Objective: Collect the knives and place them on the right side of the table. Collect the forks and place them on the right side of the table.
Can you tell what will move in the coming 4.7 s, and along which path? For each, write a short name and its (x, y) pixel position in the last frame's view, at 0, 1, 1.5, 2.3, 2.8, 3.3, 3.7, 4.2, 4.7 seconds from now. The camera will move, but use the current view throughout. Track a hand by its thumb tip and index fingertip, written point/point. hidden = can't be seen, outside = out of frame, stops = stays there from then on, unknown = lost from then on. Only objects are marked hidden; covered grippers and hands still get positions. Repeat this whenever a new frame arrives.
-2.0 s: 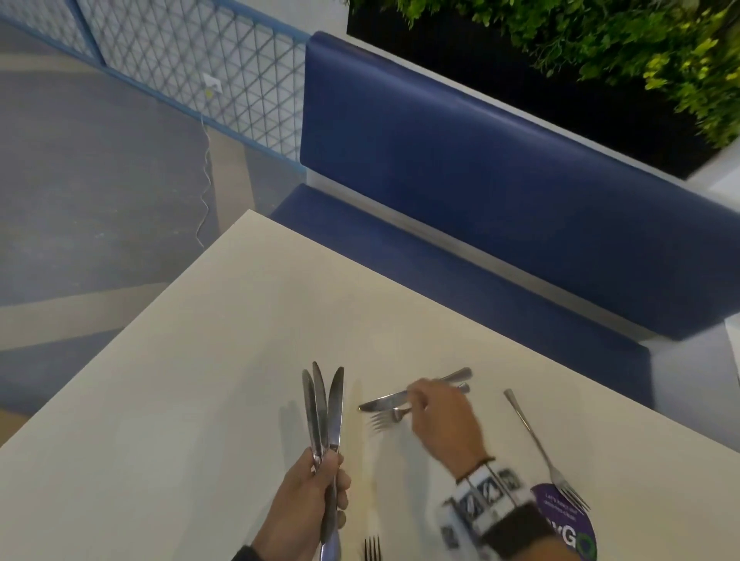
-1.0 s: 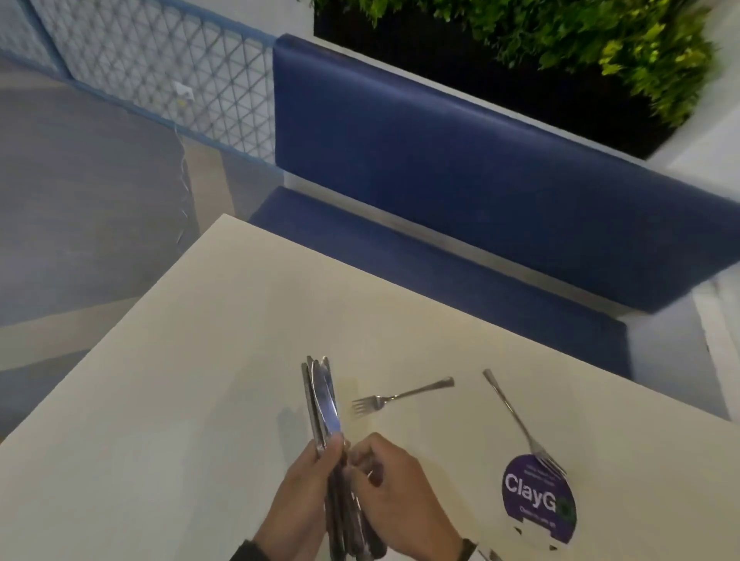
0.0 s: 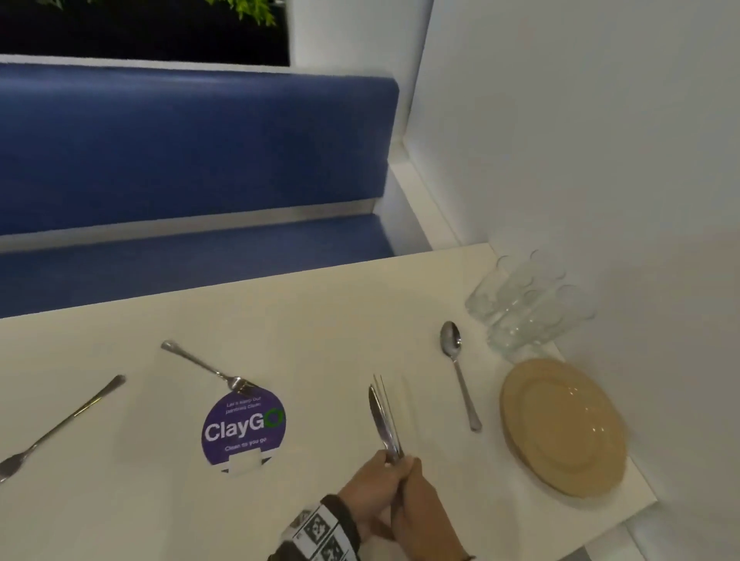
bunch of table knives: (391, 445) (427, 376) stops
silver fork: (55, 430) (55, 430) (55, 430) (55, 430) (55, 430) (59, 434) (107, 454) outside outside
silver fork: (212, 369) (212, 369) (212, 369) (210, 366) (184, 377) (60, 413) (101, 456) hidden hidden
left hand: (411, 454)/(412, 465) (420, 382)/(419, 368) (415, 391)/(411, 378) outside outside outside outside outside outside
right hand: (391, 484)/(384, 470) (434, 380)/(434, 374) (433, 387)/(440, 379) (233, 385)/(245, 375) (197, 352)/(201, 355) (40, 431)/(45, 439) (96, 462)/(99, 458) outside outside

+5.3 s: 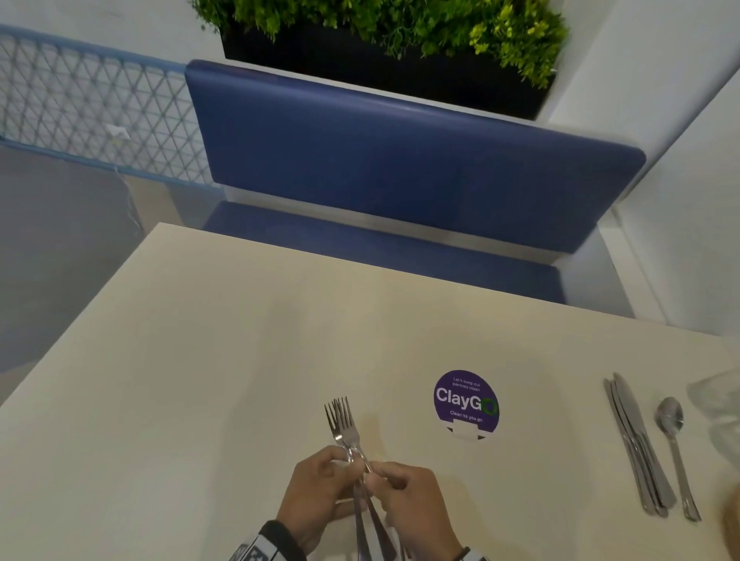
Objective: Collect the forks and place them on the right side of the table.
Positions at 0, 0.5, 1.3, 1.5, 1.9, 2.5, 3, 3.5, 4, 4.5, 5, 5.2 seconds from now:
silver fork: (361, 465) (360, 460) (381, 459) (374, 451) (393, 445) (464, 463) (570, 502) (585, 422) (587, 411) (593, 418) stops
left hand: (365, 467)/(361, 473) (361, 442)/(366, 454) (374, 445)/(388, 467) (369, 441)/(389, 463) (398, 450)/(403, 468) (467, 443)/(474, 456) (590, 505)/(581, 522) (596, 426)/(575, 416) (594, 426)/(573, 406) (606, 416)/(571, 416) (598, 416)/(593, 417) (590, 419)/(581, 413)
right hand: (370, 478)/(352, 470) (373, 449)/(367, 478) (375, 428)/(398, 405) (373, 411)/(395, 368) (381, 397)/(387, 391) (460, 503)/(456, 511) (582, 542)/(577, 547) (584, 504)/(597, 489) (571, 493)/(589, 477) (586, 455)/(595, 450) (596, 442)/(597, 428) (596, 439)/(596, 428)

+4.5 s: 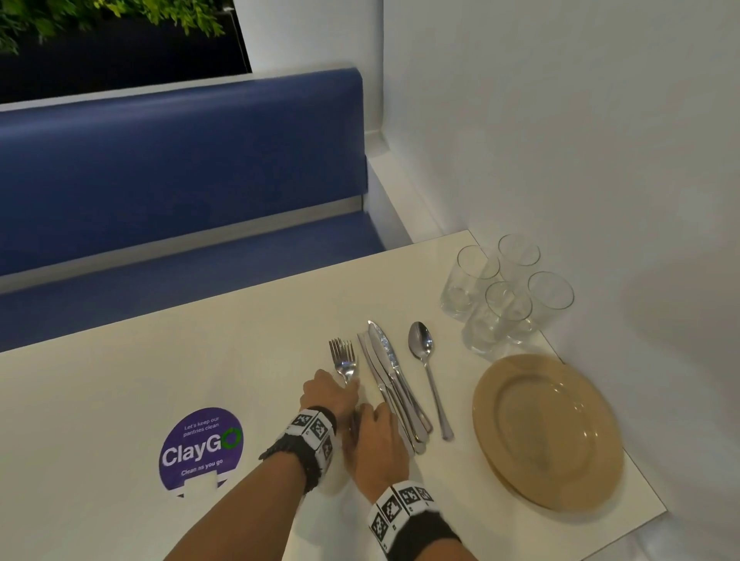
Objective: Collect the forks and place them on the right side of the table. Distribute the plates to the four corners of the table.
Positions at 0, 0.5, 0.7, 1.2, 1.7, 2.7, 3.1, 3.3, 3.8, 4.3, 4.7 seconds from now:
tan plate: (548, 431) (548, 431) (548, 431) (548, 431) (548, 434) (348, 516) outside outside outside outside outside
left hand: (358, 376)/(336, 390) (343, 385)/(341, 387) (346, 387)/(341, 383) (334, 382)/(329, 383) (495, 460)/(485, 458) (282, 488)/(295, 481) outside outside outside outside outside
right hand: (339, 433)/(353, 420) (345, 414)/(349, 395) (343, 412)/(349, 396) (362, 406)/(368, 388) (592, 464)/(629, 472) (387, 488)/(407, 479) (223, 525)/(232, 511) (194, 536)/(202, 525) outside outside outside

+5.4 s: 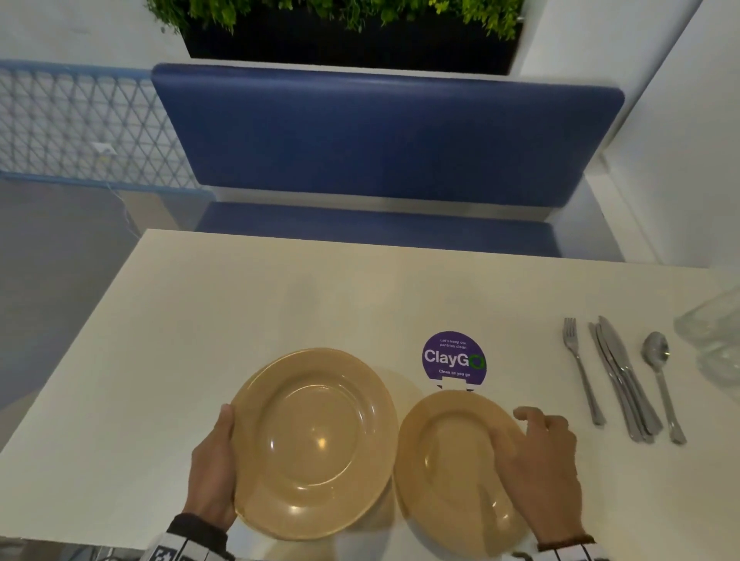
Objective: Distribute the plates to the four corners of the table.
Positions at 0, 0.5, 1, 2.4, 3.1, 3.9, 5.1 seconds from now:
tan plate: (313, 442) (241, 437) (220, 430) (229, 432) stops
tan plate: hidden (215, 450) (196, 438) (130, 374) (407, 346) (459, 310) (453, 305)
tan plate: hidden hidden hidden hidden (279, 367) (250, 314) (266, 308)
left hand: (229, 405)/(258, 420) (140, 411)/(162, 419) (137, 400)/(152, 404) (44, 357)/(67, 365) (241, 335)/(248, 342) (224, 312)/(212, 308) (238, 303)/(229, 296)
right hand: (492, 427)/(509, 418) (288, 416)/(301, 401) (270, 408)/(279, 389) (272, 410)/(303, 407) (438, 333)/(450, 331) (469, 330)/(508, 329) (472, 290)/(493, 287)

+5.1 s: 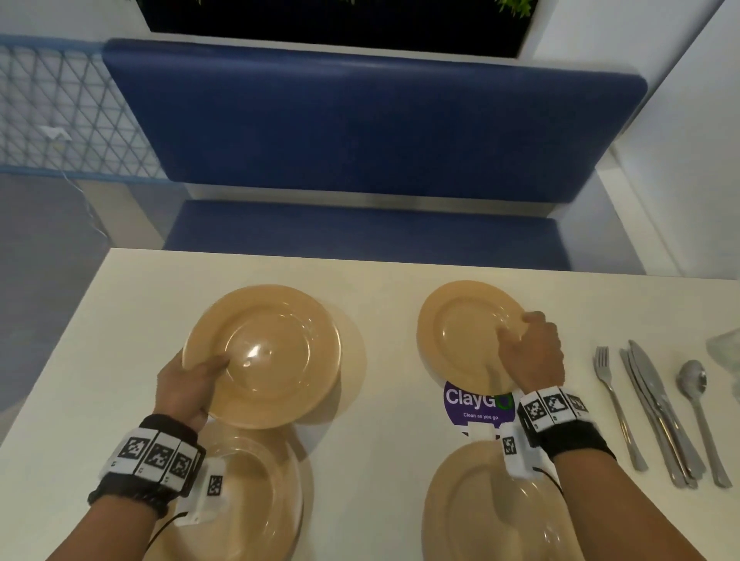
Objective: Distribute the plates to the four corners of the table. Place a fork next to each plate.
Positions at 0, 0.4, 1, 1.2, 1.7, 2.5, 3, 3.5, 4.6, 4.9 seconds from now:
silver fork: (620, 408) (620, 408) (620, 408) (620, 408) (620, 408) (620, 408) (620, 408) (620, 408) (602, 417) (505, 501)
tan plate: (499, 517) (499, 517) (499, 517) (499, 517) (499, 517) (497, 542) stops
tan plate: (229, 500) (229, 500) (229, 500) (229, 500) (224, 521) (237, 528) (240, 523) (228, 522) stops
tan plate: (262, 355) (283, 339) (272, 324) stops
left hand: (229, 354)/(216, 342) (230, 342)/(224, 333) (219, 340)/(214, 334) (219, 340)/(214, 334) (168, 482)/(163, 494) (179, 507)/(180, 500) (182, 497)/(178, 494) (380, 467)/(366, 485) (426, 528)/(426, 547) (500, 499)/(506, 504)
right hand: (501, 325)/(524, 320) (327, 338)/(336, 337) (313, 336)/(323, 326) (313, 340)/(325, 329) (283, 515)/(297, 505) (440, 526)/(473, 519) (448, 530)/(482, 519) (501, 532)/(513, 556) (599, 417)/(606, 430) (502, 507)/(511, 524)

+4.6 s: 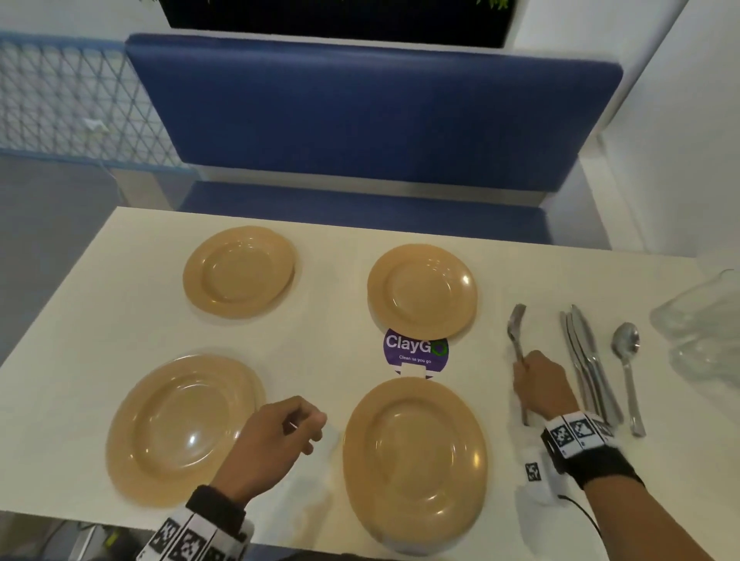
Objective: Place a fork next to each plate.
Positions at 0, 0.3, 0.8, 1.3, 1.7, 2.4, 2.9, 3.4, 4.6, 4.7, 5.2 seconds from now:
silver fork: (520, 361) (387, 393) (355, 416) (408, 419) (443, 441) (425, 439) (424, 437) (404, 423) (277, 410) (278, 415) (280, 426)
silver fork: hidden hidden (343, 413) (309, 419) (326, 446) (334, 451) stops
silver fork: hidden hidden hidden hidden hidden hidden hidden hidden (90, 424) (85, 432) (109, 423)
left hand: (323, 414)/(321, 429) (383, 391)/(392, 400) (356, 396)/(361, 416) (322, 406)/(328, 403) (340, 437)/(330, 435) (345, 448)/(335, 436) (344, 447)/(334, 435) (340, 417)/(335, 421) (99, 417)/(96, 416) (94, 427)/(91, 426) (112, 425)/(111, 417)
right hand: (517, 360)/(522, 372) (383, 397)/(387, 409) (349, 419)/(348, 424) (398, 418)/(400, 433) (435, 444)/(441, 461) (414, 439)/(417, 453) (414, 436)/(417, 451) (396, 423)/(396, 434) (271, 413)/(270, 427) (274, 419)/(268, 434) (275, 429)/(267, 441)

